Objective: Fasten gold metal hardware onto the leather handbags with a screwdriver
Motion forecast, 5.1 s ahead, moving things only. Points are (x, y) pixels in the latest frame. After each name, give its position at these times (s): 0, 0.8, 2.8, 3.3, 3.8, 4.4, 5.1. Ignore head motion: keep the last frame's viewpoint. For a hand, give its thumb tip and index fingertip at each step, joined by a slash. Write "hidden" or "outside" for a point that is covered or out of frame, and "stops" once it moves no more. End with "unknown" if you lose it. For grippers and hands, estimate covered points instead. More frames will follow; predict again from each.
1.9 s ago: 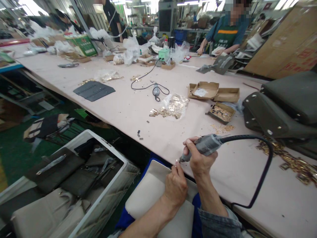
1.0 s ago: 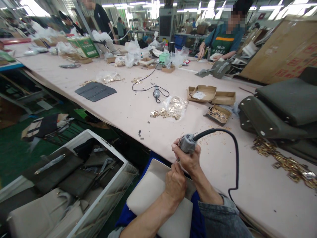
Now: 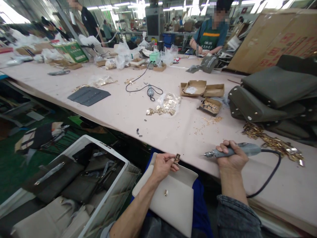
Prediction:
grey electric screwdriver: (234, 151) (232, 151) (232, 132) (233, 133) (234, 134) (234, 141) (221, 152)
beige leather handbag: (167, 196) (175, 176) hidden (175, 161) (176, 163) (172, 177) (169, 187)
gold metal clasp: (177, 159) (177, 159) hidden (179, 155) (179, 156) (182, 155) (180, 152)
right hand: (230, 146)/(232, 147) (233, 143)/(234, 146) (231, 125)/(233, 127) (232, 126)/(234, 128) (232, 125)/(234, 128) (235, 131)/(237, 134) (217, 144)/(220, 146)

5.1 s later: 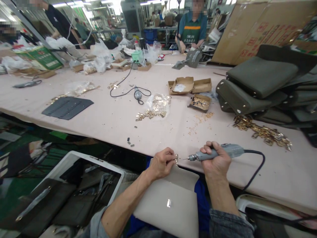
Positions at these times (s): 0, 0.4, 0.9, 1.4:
grey electric screwdriver: (217, 153) (206, 152) (205, 153) (201, 148)
right hand: (213, 144)/(216, 146) (201, 145)/(205, 146) (200, 146)/(203, 146) (189, 144)/(189, 146)

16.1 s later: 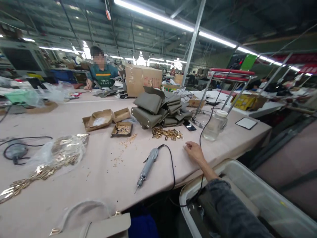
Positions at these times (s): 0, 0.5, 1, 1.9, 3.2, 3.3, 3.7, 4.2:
gold metal clasp: hidden hidden (151, 169) outside outside outside outside outside
right hand: (185, 148)/(185, 146) (181, 135)/(183, 138) (153, 170)/(155, 164) outside outside outside outside outside

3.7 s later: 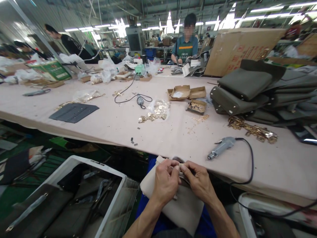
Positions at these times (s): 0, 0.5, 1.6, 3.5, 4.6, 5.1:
left hand: (180, 167)/(181, 165) (186, 167)/(186, 164) (187, 166)/(186, 163) unknown
right hand: (183, 165)/(183, 174) (188, 162)/(184, 165) (186, 160)/(185, 165) (148, 116)/(149, 117) (155, 119)/(157, 117) (155, 116)/(157, 114)

